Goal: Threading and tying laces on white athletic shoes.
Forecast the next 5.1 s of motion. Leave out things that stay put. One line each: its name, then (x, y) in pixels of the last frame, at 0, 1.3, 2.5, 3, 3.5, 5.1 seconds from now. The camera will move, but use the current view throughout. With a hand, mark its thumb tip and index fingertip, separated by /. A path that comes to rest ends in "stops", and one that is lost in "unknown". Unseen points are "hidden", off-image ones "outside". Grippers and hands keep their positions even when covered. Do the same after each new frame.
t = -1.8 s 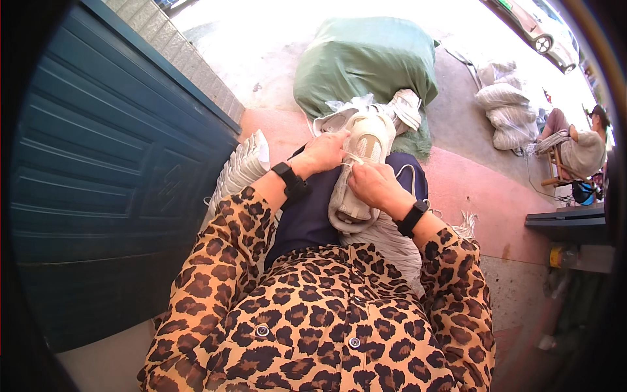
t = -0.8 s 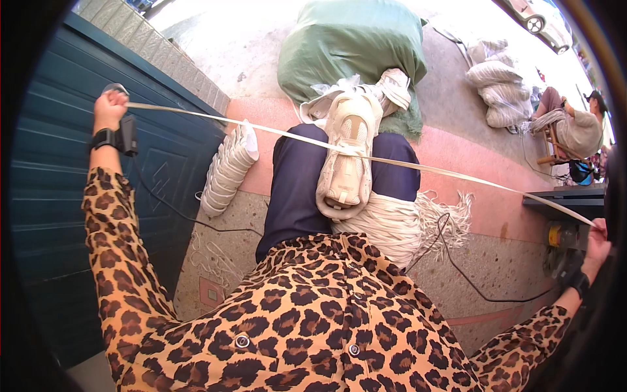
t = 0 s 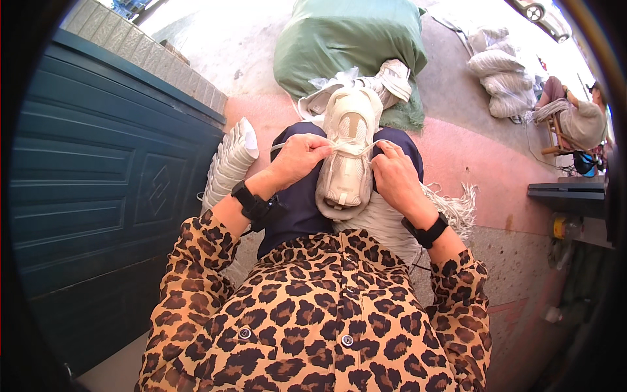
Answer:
white flat shoelace: (350, 148) (347, 148) (377, 149) (368, 159) (346, 152) (349, 158)
left hand: (331, 149)/(334, 149) (327, 152)/(322, 153) (371, 140)/(379, 119) (382, 138)/(378, 130) (339, 162)/(328, 148) (147, 57)/(141, 66)
right hand: (376, 166)/(377, 163) (373, 165)/(372, 165) (367, 169)/(365, 164) (496, 132)/(488, 126) (479, 112)/(471, 109) unknown

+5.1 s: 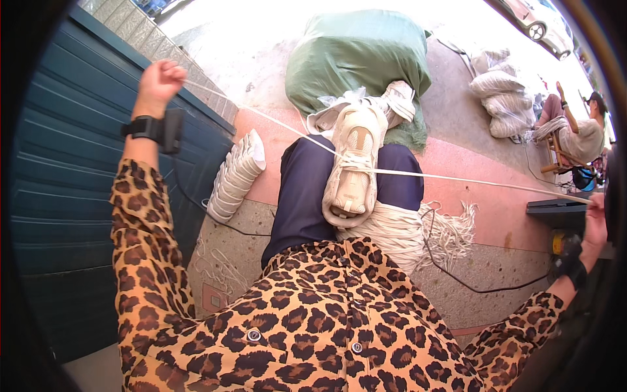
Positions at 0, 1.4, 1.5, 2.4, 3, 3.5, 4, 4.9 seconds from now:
left hand: (171, 60)/(165, 68) (328, 173)/(323, 172) (328, 174)/(323, 172) (333, 182)/(334, 174) (346, 131)/(349, 130) (343, 178)/(339, 177) (340, 179)/(340, 180) (353, 179)/(350, 166)
right hand: (602, 188)/(602, 198) (372, 182)/(376, 179) (372, 182)/(377, 179) (376, 183)/(376, 180) (372, 185)/(370, 182) (387, 153)/(392, 150) (365, 175)/(375, 164) (361, 179)/(365, 168)

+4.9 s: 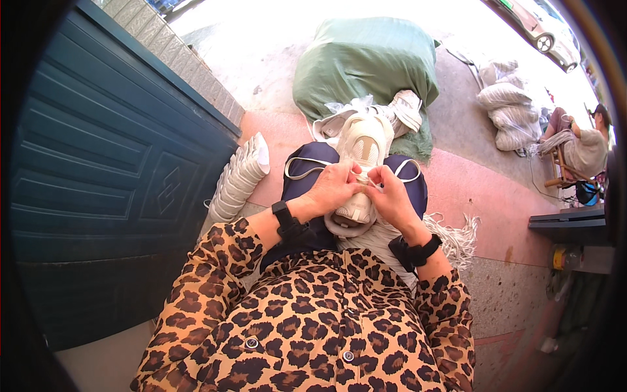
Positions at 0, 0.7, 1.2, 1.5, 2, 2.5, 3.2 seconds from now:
left hand: (358, 188)/(356, 175) (345, 213)/(349, 207) (349, 213)/(351, 205) (350, 212)/(352, 204) stops
right hand: (366, 189)/(371, 177) (375, 190)/(371, 191) (371, 184)/(372, 179) (371, 188)/(373, 182) (371, 188)/(374, 182) (365, 186)/(368, 183) (369, 185)/(364, 178)

